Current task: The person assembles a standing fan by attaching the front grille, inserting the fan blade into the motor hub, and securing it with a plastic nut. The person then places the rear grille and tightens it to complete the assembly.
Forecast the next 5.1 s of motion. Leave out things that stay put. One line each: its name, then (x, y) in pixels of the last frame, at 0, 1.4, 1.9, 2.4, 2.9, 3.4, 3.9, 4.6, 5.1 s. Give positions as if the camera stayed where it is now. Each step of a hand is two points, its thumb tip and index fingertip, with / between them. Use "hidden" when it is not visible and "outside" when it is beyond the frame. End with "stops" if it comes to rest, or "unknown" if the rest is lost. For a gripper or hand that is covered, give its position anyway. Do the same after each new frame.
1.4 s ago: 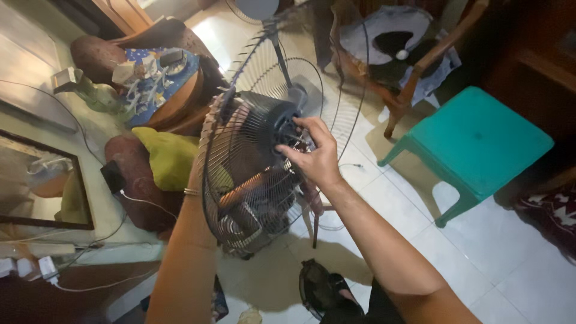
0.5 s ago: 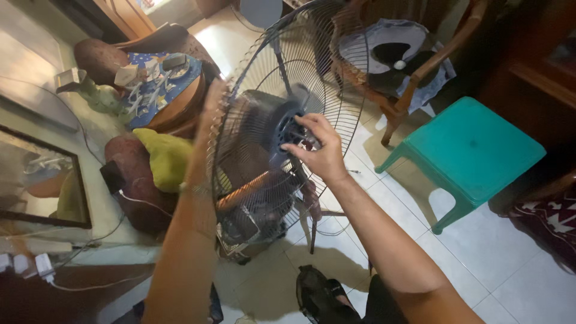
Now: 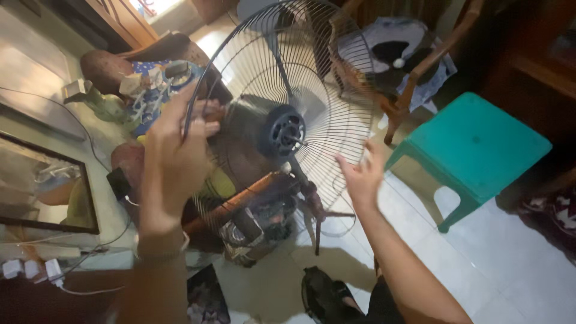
round wire fan grille: (284, 121) (274, 138) (276, 131) (279, 125) (281, 128) (289, 124) (284, 122) (283, 125) (280, 128)
gray plastic lock nut: hidden hidden hidden (388, 141) (388, 145) (366, 172) (342, 188) (345, 187) hidden
left hand: (200, 115)/(203, 75) (187, 191)/(195, 178) (180, 187)/(193, 175) (183, 189)/(194, 176) (177, 162)/(191, 149) (218, 66)/(218, 74) (251, 32)/(242, 46) (250, 34)/(239, 52) (253, 33)/(234, 53)
right hand: (333, 160)/(359, 143) (308, 25)/(319, 7) (385, 134)/(396, 128) (370, 136)/(373, 135) (371, 140)/(374, 138) (352, 169)/(353, 167) (329, 185)/(330, 188) (332, 182)/(341, 177) (278, 157)/(295, 125)

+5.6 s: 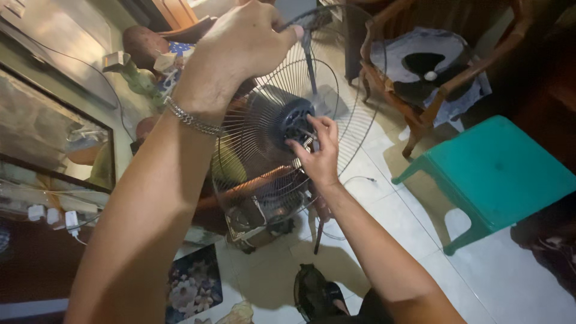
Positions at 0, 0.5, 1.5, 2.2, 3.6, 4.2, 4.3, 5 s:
gray plastic lock nut: hidden hidden hidden hidden (313, 146) (310, 145) (309, 144) (404, 144)
left hand: (301, 30)/(278, 32) (257, 67)/(264, 70) (266, 91)/(266, 92) (261, 89)/(262, 87) (260, 76)/(263, 72) (193, 166)/(209, 116) (224, 170)/(212, 137) (201, 156)/(206, 144)
right hand: (290, 142)/(308, 117) (286, 142)/(305, 119) (290, 138)/(309, 118) (285, 142)/(317, 106) (279, 142)/(316, 117) (276, 143)/(314, 114) (276, 143)/(315, 114) (387, 136)/(391, 131)

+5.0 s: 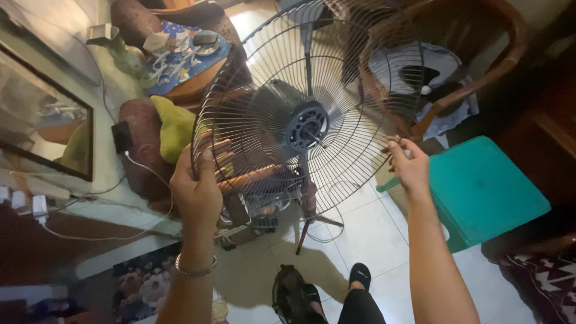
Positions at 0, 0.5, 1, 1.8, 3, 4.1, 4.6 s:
round wire fan grille: (304, 117) (307, 116) (312, 120) (327, 131) (313, 111) (314, 114) (316, 118)
gray plastic lock nut: (406, 154) (424, 145) (415, 167) (472, 75) (428, 77) (411, 120) (386, 129)
left hand: (206, 149)/(211, 136) (204, 150)/(207, 135) (205, 124)/(213, 110) (323, 70)/(321, 31) (216, 157)/(228, 141) (231, 97)/(244, 93) (239, 93)/(245, 93)
right hand: (390, 144)/(394, 139) (404, 136)/(402, 135) (398, 160)/(397, 160) (433, 66)/(438, 67) (404, 66)/(409, 72) (393, 107)/(396, 114) (393, 117)/(402, 116)

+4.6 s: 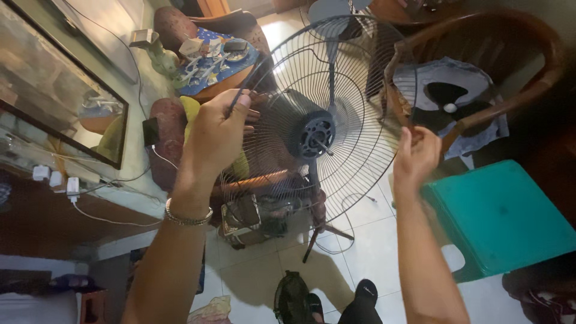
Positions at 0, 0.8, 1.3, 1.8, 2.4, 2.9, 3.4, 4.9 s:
gray plastic lock nut: (393, 144) (340, 156) (330, 157) (325, 159) hidden hidden hidden hidden
left hand: (246, 97)/(254, 98) (268, 86)/(267, 81) (279, 89)/(273, 77) (271, 86)/(265, 72) (290, 116)/(289, 92) (293, 117)/(297, 96) (282, 113)/(288, 94) (263, 114)/(275, 94)
right hand: (402, 133)/(411, 132) (315, 151)/(335, 133) (299, 152)/(328, 128) (294, 155)/(324, 124) (296, 150)/(334, 118) (296, 150)/(336, 119) (297, 156)/(337, 121) (302, 157)/(339, 126)

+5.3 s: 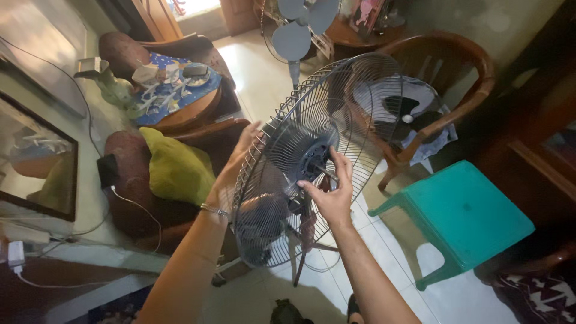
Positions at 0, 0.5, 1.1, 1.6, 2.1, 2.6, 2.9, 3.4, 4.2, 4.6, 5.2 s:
round wire fan grille: (315, 155) (330, 160) (320, 158) (324, 152) (320, 150) (321, 152) (318, 154) (320, 156) (316, 156) (317, 150) (317, 146)
left hand: (261, 140)/(263, 121) (287, 136)/(283, 112) (278, 142)/(273, 116) (242, 116)/(251, 96) (286, 128)/(292, 111) (280, 141)/(288, 118) (278, 138)/(285, 116) (286, 135)/(288, 112) (294, 116)/(300, 102) (301, 138)/(309, 113) (303, 123)/(313, 107)
right hand: (299, 185)/(331, 149) (302, 182)/(341, 151) (299, 182)/(336, 147) (299, 180)/(336, 146) (297, 182)/(336, 148) (297, 183)/(335, 147) (296, 184)/(333, 148) (296, 182)/(332, 146) (302, 177)/(341, 142) stops

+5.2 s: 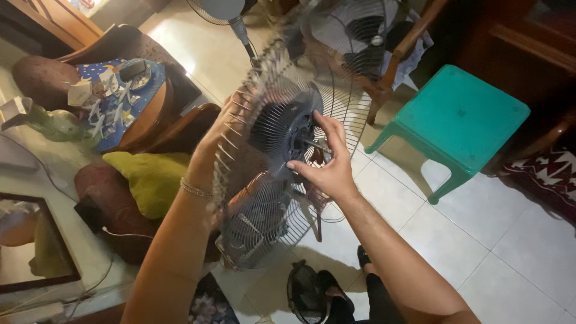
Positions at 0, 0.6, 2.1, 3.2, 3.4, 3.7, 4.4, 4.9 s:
round wire fan grille: (295, 126) (309, 129) (296, 128) (290, 126) stops
gray plastic lock nut: hidden hidden hidden (323, 156) (324, 156) (340, 154) (337, 154) (309, 149)
left hand: (270, 106)/(274, 82) (275, 108)/(280, 91) (263, 256)/(251, 221) (299, 162)/(282, 139) (300, 162)/(282, 138) (303, 164)/(279, 138) (301, 163)/(278, 136) (299, 166)/(280, 137)
right hand: (289, 167)/(317, 113) (292, 168)/(323, 116) (288, 163)/(315, 108) (295, 163)/(310, 114) (298, 161)/(313, 113) (331, 168)/(330, 132) (330, 166)/(333, 134) (297, 160)/(308, 128)

